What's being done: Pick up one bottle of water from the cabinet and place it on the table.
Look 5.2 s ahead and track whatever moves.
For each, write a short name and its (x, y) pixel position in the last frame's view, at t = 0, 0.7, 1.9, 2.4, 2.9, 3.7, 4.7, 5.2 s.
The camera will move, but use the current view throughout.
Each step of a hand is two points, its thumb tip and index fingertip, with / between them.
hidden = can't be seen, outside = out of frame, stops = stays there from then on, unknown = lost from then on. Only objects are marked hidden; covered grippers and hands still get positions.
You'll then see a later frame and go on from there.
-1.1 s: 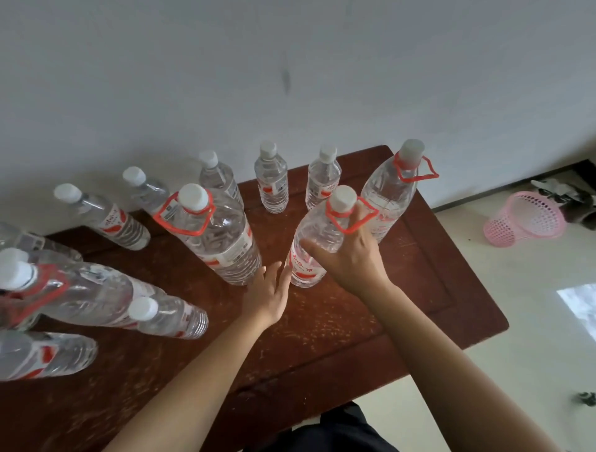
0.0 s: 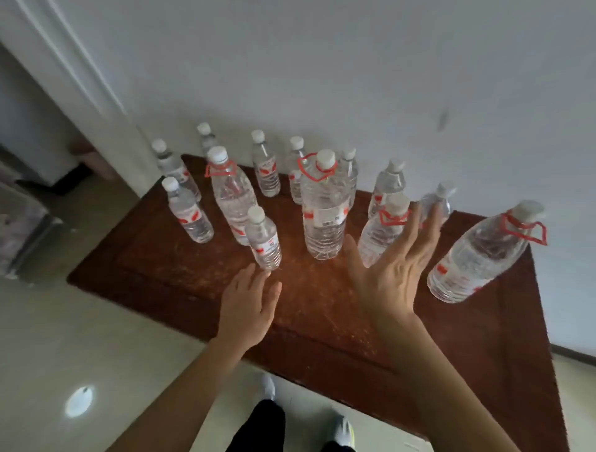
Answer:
right hand: (350, 233)/(417, 206) outside unknown

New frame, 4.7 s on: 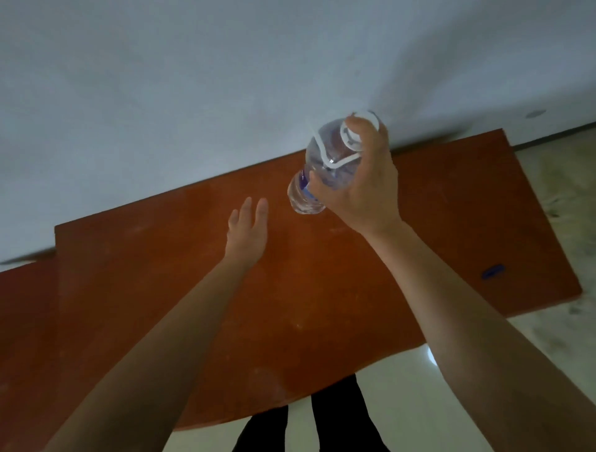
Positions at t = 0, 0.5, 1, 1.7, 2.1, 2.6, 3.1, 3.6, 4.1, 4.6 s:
clear water bottle with blue label and white handle: (326, 166) (374, 194) (333, 259) outside outside hidden hidden hidden hidden hidden
left hand: (264, 199)/(249, 196) (351, 174)/(323, 162) (305, 262)/(279, 243) outside unknown
right hand: (315, 166)/(350, 119) (395, 196)/(440, 179) (346, 268)/(388, 237) unknown

